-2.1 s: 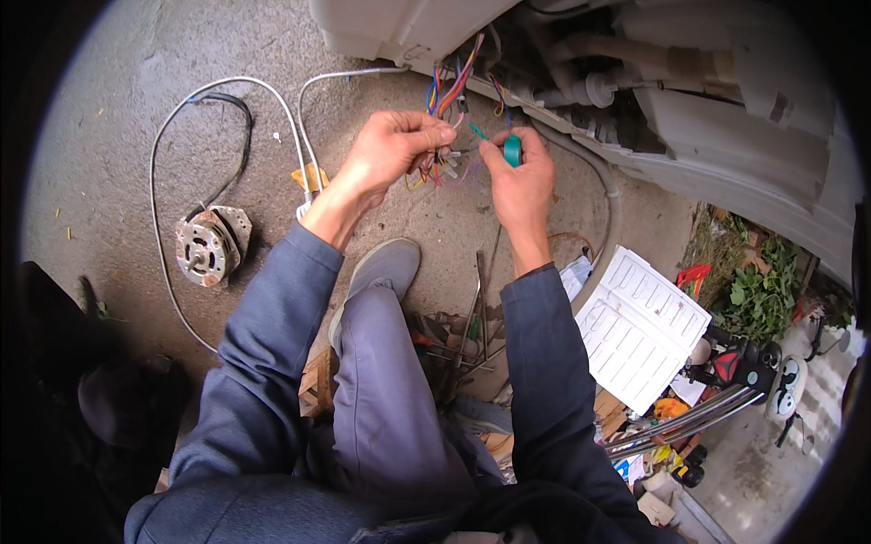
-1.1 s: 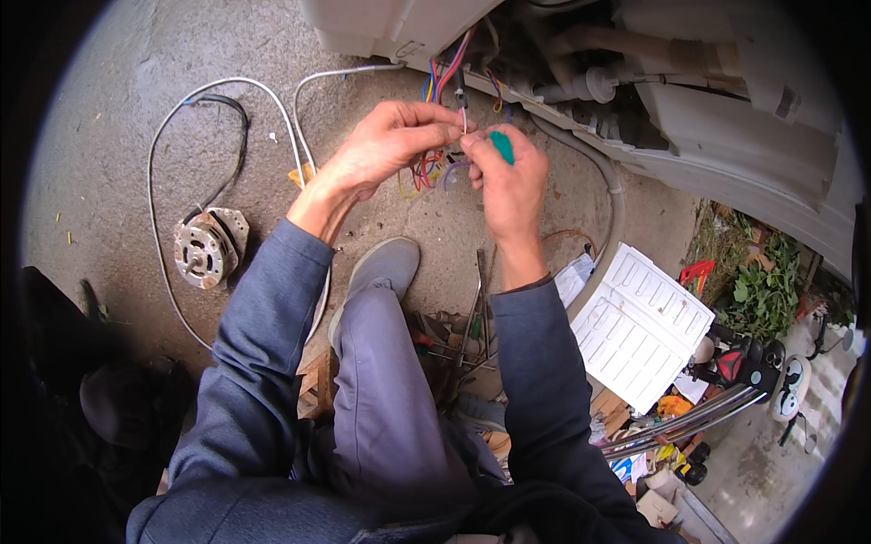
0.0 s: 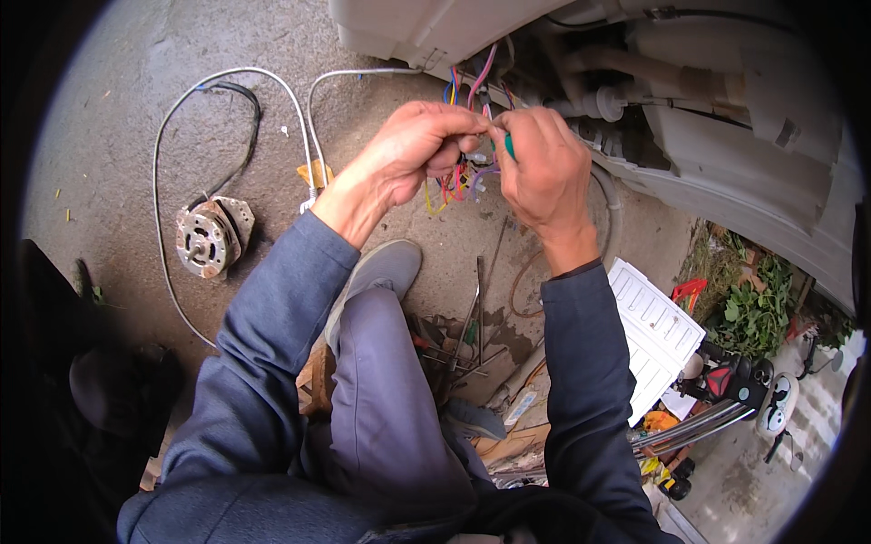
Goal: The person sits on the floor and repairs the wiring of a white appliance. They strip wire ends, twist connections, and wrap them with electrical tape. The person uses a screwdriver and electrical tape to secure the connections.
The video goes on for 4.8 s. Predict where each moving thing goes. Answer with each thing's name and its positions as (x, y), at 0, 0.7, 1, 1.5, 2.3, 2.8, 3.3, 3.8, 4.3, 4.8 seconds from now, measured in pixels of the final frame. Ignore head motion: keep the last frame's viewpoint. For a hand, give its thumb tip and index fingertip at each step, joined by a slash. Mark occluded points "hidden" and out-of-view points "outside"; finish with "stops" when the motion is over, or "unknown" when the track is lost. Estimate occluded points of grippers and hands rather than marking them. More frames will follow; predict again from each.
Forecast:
green electrical tape roll: (509, 146) (536, 143) (506, 159) (508, 152) (530, 145) (509, 133) (514, 160) (518, 138) (508, 159) (496, 173)
left hand: (479, 120)/(489, 128) (475, 130)/(479, 129) (472, 123)/(482, 125) (475, 125)/(485, 122) (464, 128)/(472, 125) (468, 133)/(472, 125) (469, 129)/(475, 123) (471, 135)/(475, 130) (466, 133)/(472, 129) (464, 140)/(465, 137)
right hand: (499, 133)/(506, 121) (504, 132)/(504, 130) (496, 142)/(502, 128) (490, 139)/(500, 128) (504, 133)/(501, 123) (487, 133)/(492, 135) (497, 140)/(505, 129) (487, 139)/(490, 142) (487, 145)/(490, 132) (474, 125)/(476, 136)

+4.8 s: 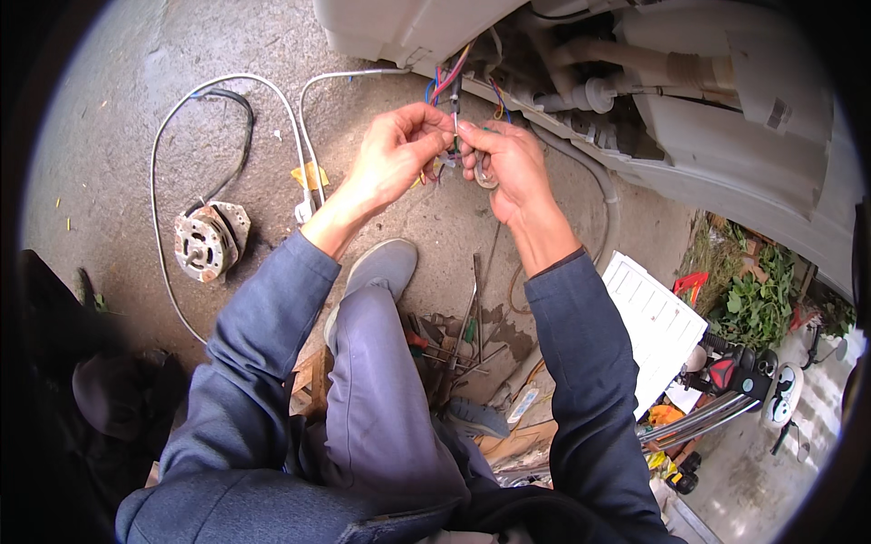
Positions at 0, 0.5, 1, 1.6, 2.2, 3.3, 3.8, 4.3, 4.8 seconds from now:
green electrical tape roll: (486, 169) (493, 142) (475, 138) (487, 150) (462, 155) (457, 141) (458, 143) (423, 113) (411, 97)
multicolored wire bundle: (446, 120) (443, 118) (442, 110) (443, 114) (436, 115) (437, 110) (440, 111) (443, 97) (440, 105)
left hand: (453, 137)/(454, 134) (447, 134)/(442, 132) (442, 132)/(438, 130) (439, 119)/(441, 122) (437, 140)/(435, 139) (429, 133)/(434, 128) (425, 134)/(428, 128) (424, 137)/(434, 144) (422, 126)/(431, 133)
right hand: (462, 121)/(465, 133) (466, 129)/(465, 118) (453, 134)/(460, 123) (456, 141)/(478, 151) (445, 159)/(453, 145) (442, 148)/(444, 144) (443, 146)/(446, 144) (439, 121)/(437, 114) (448, 127)/(438, 127)

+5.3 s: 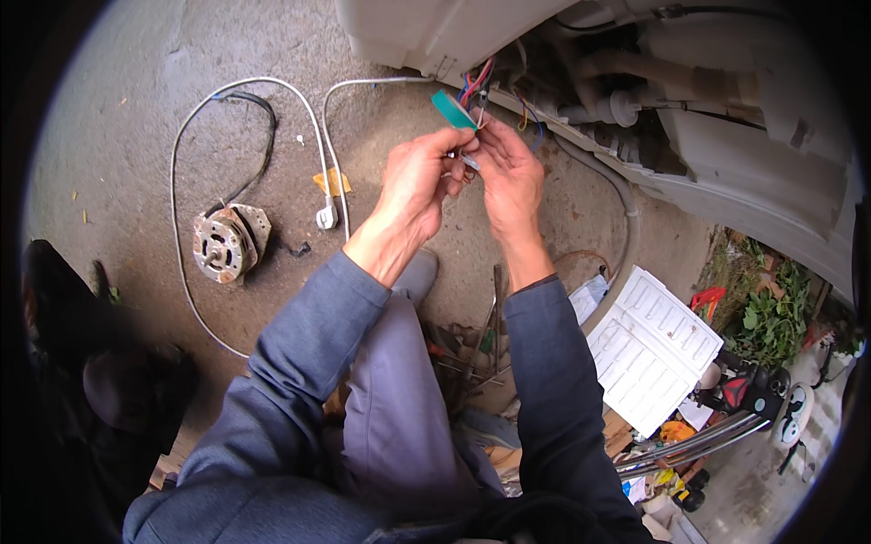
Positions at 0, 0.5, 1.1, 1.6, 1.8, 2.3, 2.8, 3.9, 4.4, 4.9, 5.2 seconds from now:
green electrical tape roll: (453, 112) (469, 134) (480, 146) (487, 155) (490, 140) (443, 131) (482, 147) (446, 145) (451, 151) (485, 164) (444, 150)
multicolored wire bundle: (478, 116) (473, 115) (467, 124) (458, 125) (454, 126) (466, 110) (461, 130) (455, 122) (457, 123) (455, 130) (455, 120)
left hand: (463, 130)/(471, 140) (463, 132)/(467, 147) (463, 129)/(460, 146) (454, 138)/(451, 151) (454, 148)/(449, 152) (460, 150)/(461, 155) (459, 139)/(457, 153) (465, 165)/(465, 169) (451, 146)/(458, 168) (452, 165)/(448, 165) (462, 174)/(455, 177)
right hand: (476, 140)/(477, 112) (475, 157)/(482, 139) (474, 161)/(486, 154) (494, 150)/(485, 142) (496, 134)/(485, 126) (465, 120)/(463, 135) (478, 145)/(475, 149) (469, 136)/(473, 134) (472, 143)/(457, 159) (495, 147)/(486, 162) (487, 137)/(474, 137)

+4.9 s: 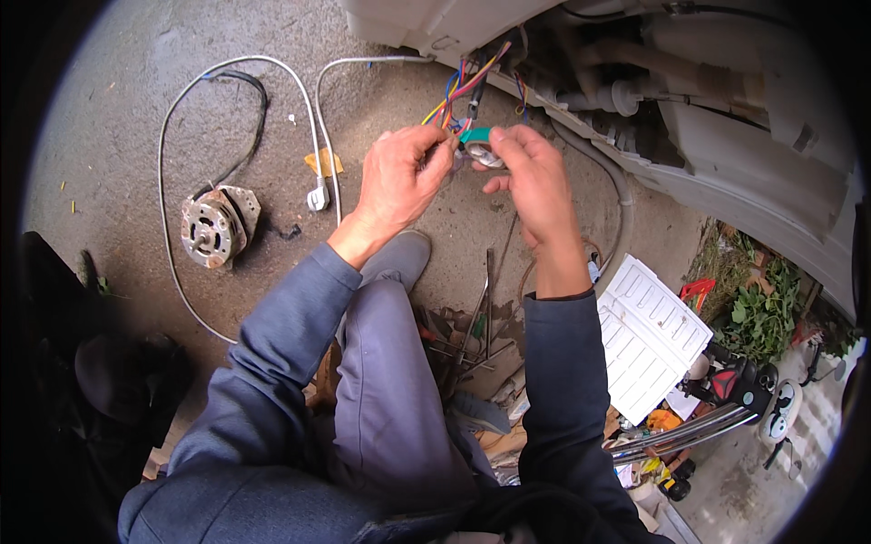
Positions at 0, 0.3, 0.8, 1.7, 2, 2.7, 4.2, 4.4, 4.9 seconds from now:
green electrical tape roll: (485, 147) (443, 131) (436, 113) (479, 142) (457, 119) (437, 122) (465, 159) (473, 162) (495, 185)
left hand: (451, 146)/(446, 147) (461, 156)/(453, 159) (448, 111)/(450, 142) (449, 137)/(451, 147) (442, 146)/(440, 148) (453, 136)/(456, 160) (461, 144)/(455, 139) (461, 144)/(455, 139) (470, 143)/(473, 147)
right hand: (495, 130)/(485, 145) (488, 119)/(474, 119) (467, 137)/(464, 126) (488, 151)/(497, 143) (473, 130)/(475, 128) (463, 141)/(452, 136) (455, 164)/(457, 168) (463, 176)/(472, 183) (477, 195)/(496, 188)

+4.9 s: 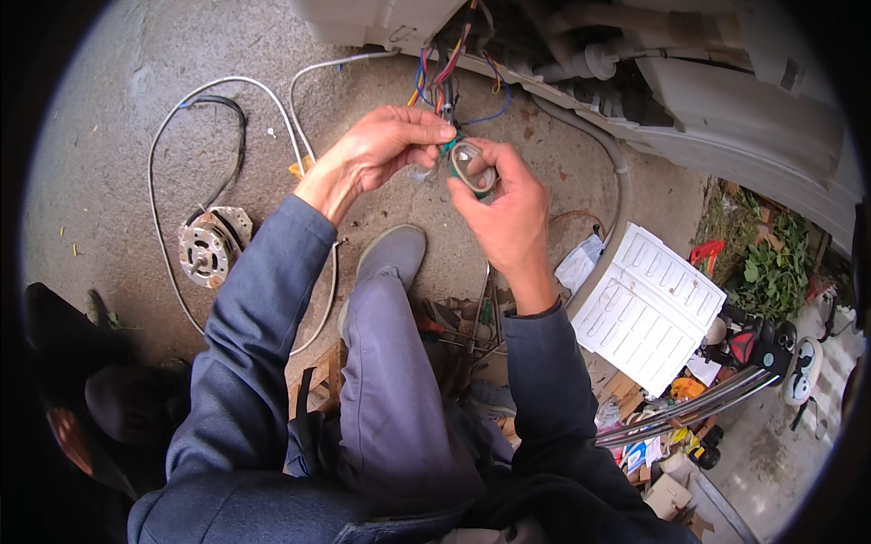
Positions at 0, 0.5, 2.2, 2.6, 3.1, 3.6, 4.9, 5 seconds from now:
green electrical tape roll: (472, 167) (430, 143) (470, 153) (449, 148) (443, 153) (454, 151) hidden hidden
multicolored wire bundle: (437, 103) (437, 95) (426, 103) (431, 104) (426, 103) stops
left hand: (444, 129)/(448, 133) (447, 125)/(453, 126) (441, 128)/(437, 136) (443, 128)/(446, 131) (438, 133)/(439, 135) (429, 135)/(429, 140) (424, 123)/(434, 141) (425, 123)/(439, 142)
right hand: (456, 180)/(474, 170) (443, 154)/(465, 136) (478, 159)/(478, 145) (438, 150)/(463, 138) (419, 156)/(456, 154) (450, 138)/(480, 140) (425, 133)/(424, 138) (426, 132)/(424, 138)

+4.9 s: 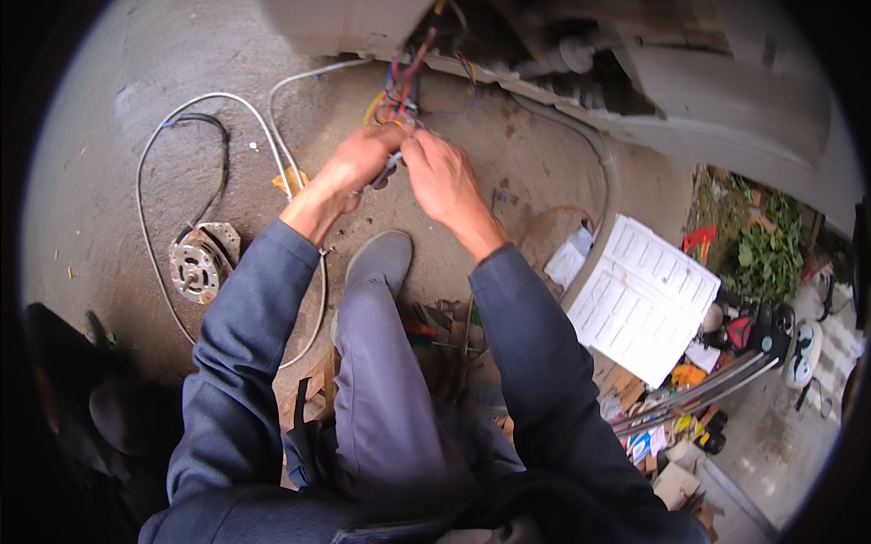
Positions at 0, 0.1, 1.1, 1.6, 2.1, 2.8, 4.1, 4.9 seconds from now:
multicolored wire bundle: (396, 103) (402, 107) (403, 103) (406, 105) (397, 103) (395, 97) (404, 76) (404, 76)
single yellow wire: (471, 73) (471, 73) (471, 73) (471, 73) (471, 73) (474, 84) (458, 133) (452, 113)
left hand: (405, 128)/(416, 145) (406, 128)/(422, 146) (400, 117)/(413, 128) (388, 111)/(401, 123) (385, 113)/(392, 124) (327, 115)/(362, 91) (448, 159)/(451, 139) (469, 165)/(470, 157)
right hand: (406, 138)/(406, 143) (407, 137)/(406, 143) (404, 126)/(403, 145) (396, 131)/(403, 159) (431, 238)/(444, 239) (470, 101)/(486, 86) (474, 201)/(476, 195) (493, 182)/(498, 173)

